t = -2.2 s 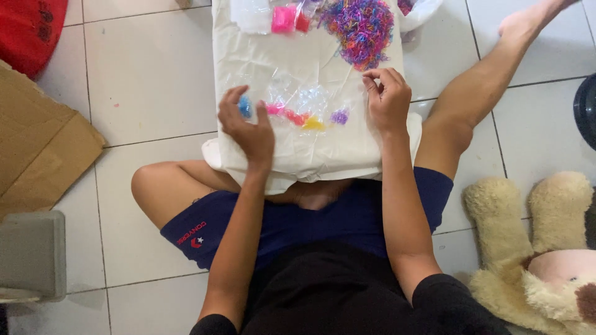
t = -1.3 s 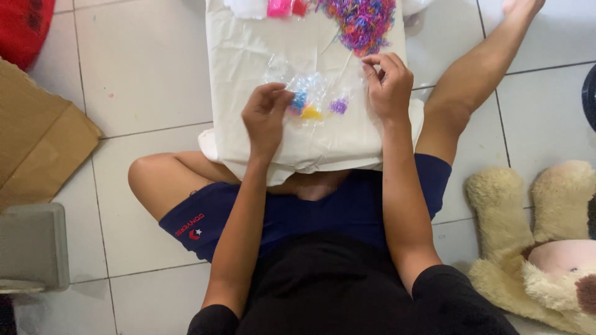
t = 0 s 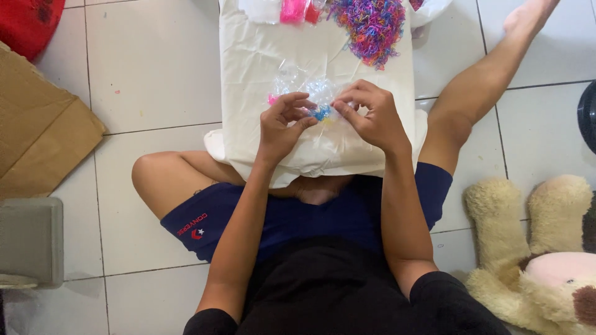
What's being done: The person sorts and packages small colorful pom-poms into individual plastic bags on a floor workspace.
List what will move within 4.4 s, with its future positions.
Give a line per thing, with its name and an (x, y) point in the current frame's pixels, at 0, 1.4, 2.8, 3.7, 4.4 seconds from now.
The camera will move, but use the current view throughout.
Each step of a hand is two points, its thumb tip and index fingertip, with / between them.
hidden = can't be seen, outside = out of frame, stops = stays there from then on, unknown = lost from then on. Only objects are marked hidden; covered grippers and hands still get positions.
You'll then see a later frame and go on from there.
clear bag of blue bands: (321, 111) (301, 105) (258, 93) stops
left hand: (317, 118)/(309, 97) (311, 111)/(301, 91) (309, 107)/(285, 79) (309, 118)/(303, 104) (315, 120)/(309, 111)
right hand: (334, 103)/(332, 106) (390, 59)/(397, 45) (385, 54)/(384, 58) (371, 65)/(371, 65) (338, 102)/(337, 103)

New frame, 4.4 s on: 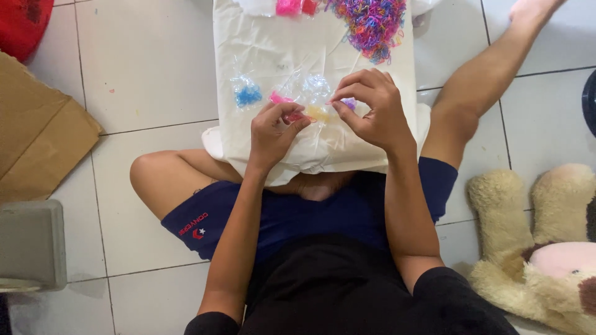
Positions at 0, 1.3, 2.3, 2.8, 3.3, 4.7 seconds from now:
clear bag of red bands: (294, 116) (297, 118) (278, 108) hidden hidden (277, 110)
left hand: (310, 117)/(304, 108) (310, 120)/(303, 111) (284, 109)/(271, 88) (315, 118)/(298, 93) (318, 116)/(299, 90) (345, 114)/(340, 100)
right hand: (332, 99)/(332, 100) (325, 124)/(330, 115) (393, 59)/(395, 61) (373, 76)/(372, 74) (358, 78)/(356, 84) (363, 92)/(363, 91)

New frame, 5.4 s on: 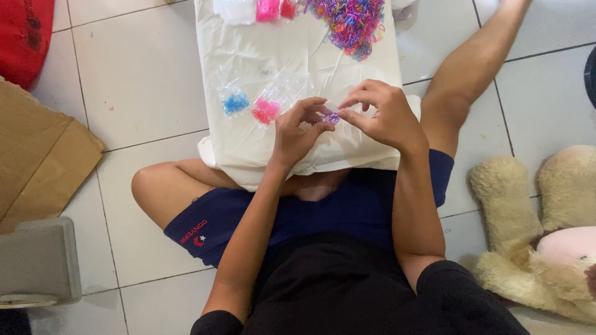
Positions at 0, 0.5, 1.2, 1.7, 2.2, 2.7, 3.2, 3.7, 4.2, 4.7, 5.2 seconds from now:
clear bag of purple bands: (332, 117) (328, 120) (331, 119) (313, 108) (316, 106) (318, 112) (322, 106) (325, 108) (324, 111) (325, 108) (327, 106)
left hand: (335, 122)/(326, 101) (331, 120)/(331, 103) (337, 126)/(331, 104) (332, 111)/(318, 89) (332, 110)/(318, 87) (336, 113)/(325, 88) (333, 109)/(325, 94) (323, 105)/(319, 99) (320, 103)/(313, 96) (320, 103)/(311, 91) (321, 103)/(310, 90)
right hand: (340, 111)/(343, 109) (326, 131)/(336, 125) (331, 106)/(337, 112) (322, 103)/(322, 98) (335, 87)/(332, 92) (329, 92)/(330, 99) (333, 90)/(331, 97) (327, 98)/(325, 103) (324, 101)/(326, 105) (328, 92)/(327, 100) (327, 93)/(331, 103)

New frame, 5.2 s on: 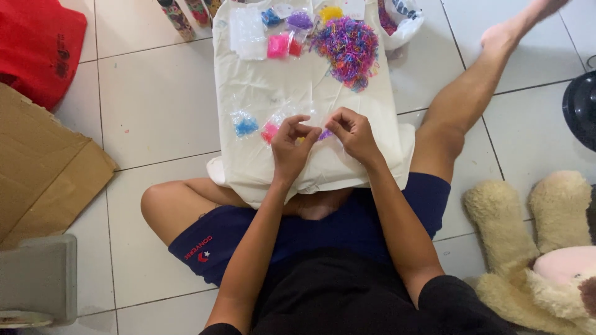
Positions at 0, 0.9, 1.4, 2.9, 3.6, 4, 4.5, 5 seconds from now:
clear bag of purple bands: (325, 133) (330, 138) (331, 140) (328, 143) (325, 138) (323, 138) (328, 146) (325, 145)
left hand: (319, 130)/(310, 119) (325, 135)/(320, 123) (329, 136)/(322, 123) (327, 133)/(322, 124) (320, 128)/(316, 120) (317, 129)/(312, 119) (328, 134)/(324, 123) (315, 124)/(305, 114)
right hand: (325, 122)/(328, 130) (332, 117)/(334, 124) (331, 119)/(332, 122) (357, 87)/(360, 85) (351, 92)/(347, 92) (345, 110)/(344, 102) (348, 102)/(348, 103) (346, 100)/(347, 100)

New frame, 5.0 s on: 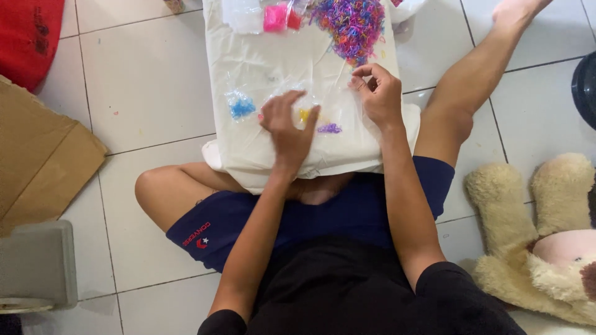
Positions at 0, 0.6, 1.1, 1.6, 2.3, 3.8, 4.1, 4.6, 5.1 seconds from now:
clear bag of blue bands: (241, 106) (236, 107) (291, 123) (292, 125) (251, 110) (234, 111) stops
clear bag of red bands: (267, 119) (267, 119) hidden hidden hidden (299, 128) (301, 131) (306, 129) (305, 124)
left hand: (318, 105)/(306, 93) (246, 103)/(230, 96) (301, 124)/(291, 108) (301, 128)/(294, 110) (262, 107)/(247, 99) (300, 115)/(299, 116) (305, 119)/(302, 119) (305, 123)/(301, 118) (289, 116)/(289, 112)
right hand: (352, 77)/(353, 77) (355, 75)/(354, 75) (346, 83)/(347, 83) (323, 103)/(321, 101) (368, 85)/(365, 75) (341, 92)/(342, 95) (327, 106)/(326, 108) (322, 114)/(322, 114) (327, 112)/(329, 110)

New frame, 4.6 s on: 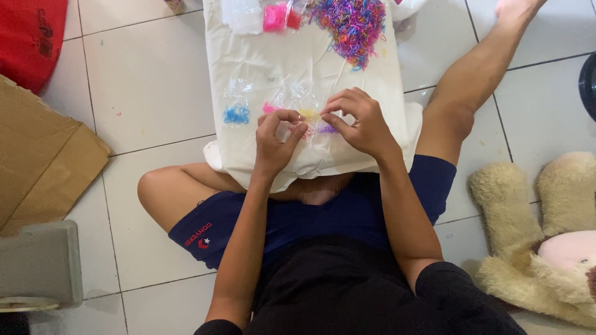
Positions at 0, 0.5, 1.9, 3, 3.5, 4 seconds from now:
clear bag of red bands: (306, 129) (305, 125) (292, 125) (295, 119) (295, 119) (276, 105)
left hand: (305, 124)/(301, 118) (289, 117)/(289, 112) (285, 120)/(278, 102) (283, 112)/(274, 90) (287, 112)/(266, 84) (265, 96)/(262, 92)
right hand: (321, 114)/(321, 114) (327, 112)/(328, 110) (362, 72)/(366, 63) (356, 70)/(355, 71) (359, 80)/(357, 68) (363, 83)/(357, 77)

